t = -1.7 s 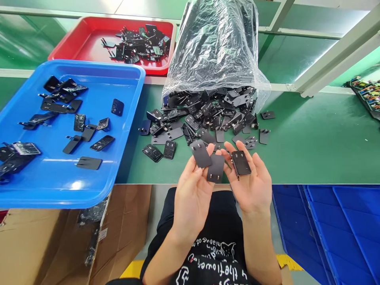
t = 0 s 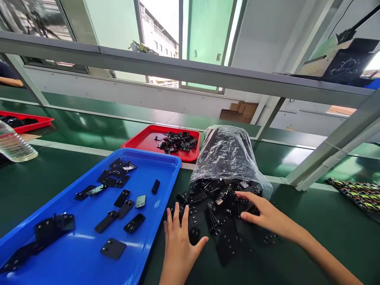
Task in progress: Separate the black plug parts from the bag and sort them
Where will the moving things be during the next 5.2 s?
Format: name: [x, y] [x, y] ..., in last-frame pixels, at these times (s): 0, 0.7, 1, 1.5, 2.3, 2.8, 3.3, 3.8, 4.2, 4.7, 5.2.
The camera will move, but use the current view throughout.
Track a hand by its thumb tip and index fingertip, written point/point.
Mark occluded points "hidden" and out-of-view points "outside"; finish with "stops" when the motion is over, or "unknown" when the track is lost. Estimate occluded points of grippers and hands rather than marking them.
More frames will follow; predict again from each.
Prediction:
handful of black plug parts: hidden hidden hidden [208, 222] [185, 212] [174, 217] [204, 243] [210, 241] [217, 242] [215, 243] [213, 240]
black plug part: hidden hidden hidden hidden hidden hidden hidden hidden hidden [224, 222] [250, 221]
left hand: [198, 231]/[187, 206] [212, 227]/[213, 214] [214, 227]/[212, 205] [213, 220]/[211, 215] [181, 213]/[179, 195] [167, 208]/[174, 193] [199, 225]/[207, 212] [207, 227]/[216, 219] [211, 224]/[220, 218] [209, 224]/[220, 218] [207, 223]/[216, 214]
right hand: [241, 215]/[235, 194] [231, 239]/[233, 219] [232, 240]/[239, 216] [238, 232]/[239, 223] [186, 258]/[196, 219] [195, 242]/[195, 234] [219, 237]/[218, 227] [203, 242]/[210, 213] [227, 253]/[224, 231] [233, 218]/[228, 227] [251, 224]/[252, 214]

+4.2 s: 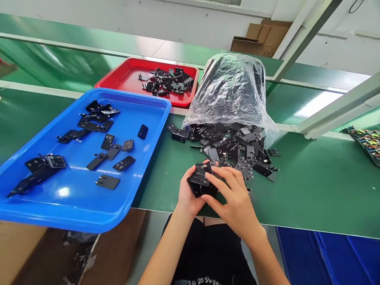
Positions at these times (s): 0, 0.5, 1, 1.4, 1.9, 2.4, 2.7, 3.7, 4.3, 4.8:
small stack of black plug parts: hidden hidden hidden hidden hidden hidden hidden [240, 212] [236, 209] [235, 198]
black plug part: hidden [210, 165] [237, 164] [237, 172] [239, 170] [241, 181] hidden hidden hidden hidden
black plug part: hidden [206, 193] [202, 193] [203, 193] [205, 193] [206, 193] [210, 188] [226, 186] [222, 184] [235, 193]
right hand: [207, 190]/[206, 174] [218, 162]/[212, 170] [238, 167]/[241, 158] [245, 175]/[246, 169] [257, 182]/[250, 166] [260, 186]/[254, 176] [211, 195]/[216, 190] [233, 187]/[223, 186] [230, 185]/[221, 187] [247, 175]/[237, 189]

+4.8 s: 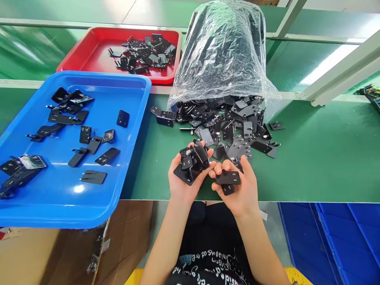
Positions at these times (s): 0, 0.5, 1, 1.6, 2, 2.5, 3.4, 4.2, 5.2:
handful of black plug parts: [192, 162] [192, 166] [193, 165] [193, 165] [193, 166] [193, 166] [201, 169] [201, 173] [199, 173]
small stack of black plug parts: [228, 183] [233, 168] [233, 178] [233, 178] [234, 180] [234, 180] [243, 164] stops
black plug part: hidden [213, 158] [221, 157] [220, 156] [221, 157] [221, 158] hidden hidden hidden
left hand: [182, 154]/[192, 146] [189, 155]/[199, 147] [185, 155]/[194, 148] [186, 155]/[195, 147] [185, 156]/[195, 148] [185, 156]/[195, 147] [197, 158]/[209, 152] [196, 159]/[208, 153] [194, 158]/[205, 151]
right hand: [241, 156]/[229, 172] [217, 162]/[214, 164] [226, 160]/[219, 160] [226, 159]/[219, 158] [226, 160]/[219, 160] [226, 162]/[219, 159] [223, 159]/[227, 164] [233, 154]/[233, 162] [230, 154]/[229, 161]

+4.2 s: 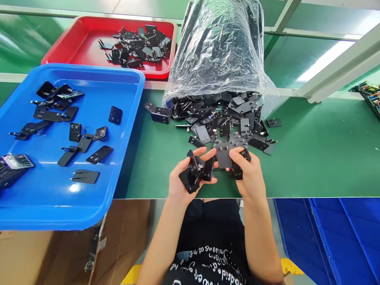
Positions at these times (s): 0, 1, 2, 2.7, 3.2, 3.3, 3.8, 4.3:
handful of black plug parts: [197, 171] [194, 171] hidden outside [209, 14] [206, 8] hidden hidden
small stack of black plug parts: [239, 164] [237, 162] hidden outside hidden outside hidden hidden

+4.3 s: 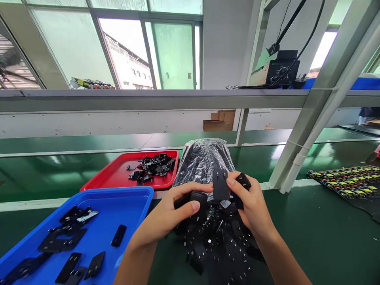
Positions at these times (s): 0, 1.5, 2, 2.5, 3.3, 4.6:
handful of black plug parts: [191, 201] [190, 204] [166, 203] [166, 211] [187, 196] [187, 209]
small stack of black plug parts: [240, 188] [238, 192] [175, 245] [192, 227] [249, 219] [236, 208]
black plug part: [220, 184] [219, 190] [178, 200] hidden hidden hidden
left hand: [203, 201]/[212, 191] [198, 203]/[207, 188] [179, 200]/[179, 195] [184, 207]/[187, 203] [208, 193]/[206, 195] [205, 200]/[203, 214]
right hand: [225, 178]/[230, 194] [222, 183]/[226, 197] [160, 253]/[171, 254] [192, 206]/[189, 214] [232, 202]/[224, 202] [217, 204]/[220, 215]

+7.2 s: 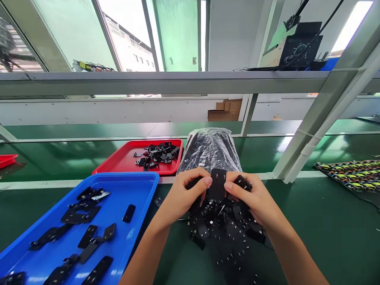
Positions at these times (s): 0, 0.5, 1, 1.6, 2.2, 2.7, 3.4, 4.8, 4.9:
handful of black plug parts: [195, 187] [197, 186] [199, 185] [199, 184] [203, 195] [195, 186] [200, 191] stops
small stack of black plug parts: [242, 186] [233, 181] [233, 186] [228, 188] [230, 199] [240, 188] [245, 191] [247, 188] [248, 189]
left hand: [213, 178]/[210, 189] [211, 171]/[215, 176] [201, 171]/[207, 163] [202, 171]/[207, 163] [212, 171]/[208, 188] [213, 176]/[205, 193] [219, 183]/[213, 202] [220, 182]/[214, 199] [220, 183]/[214, 199]
right hand: [223, 184]/[228, 197] [223, 175]/[227, 178] [222, 188]/[214, 181] [223, 188]/[215, 185] [222, 189]/[216, 188] [226, 180]/[227, 183] [232, 182]/[236, 192] stops

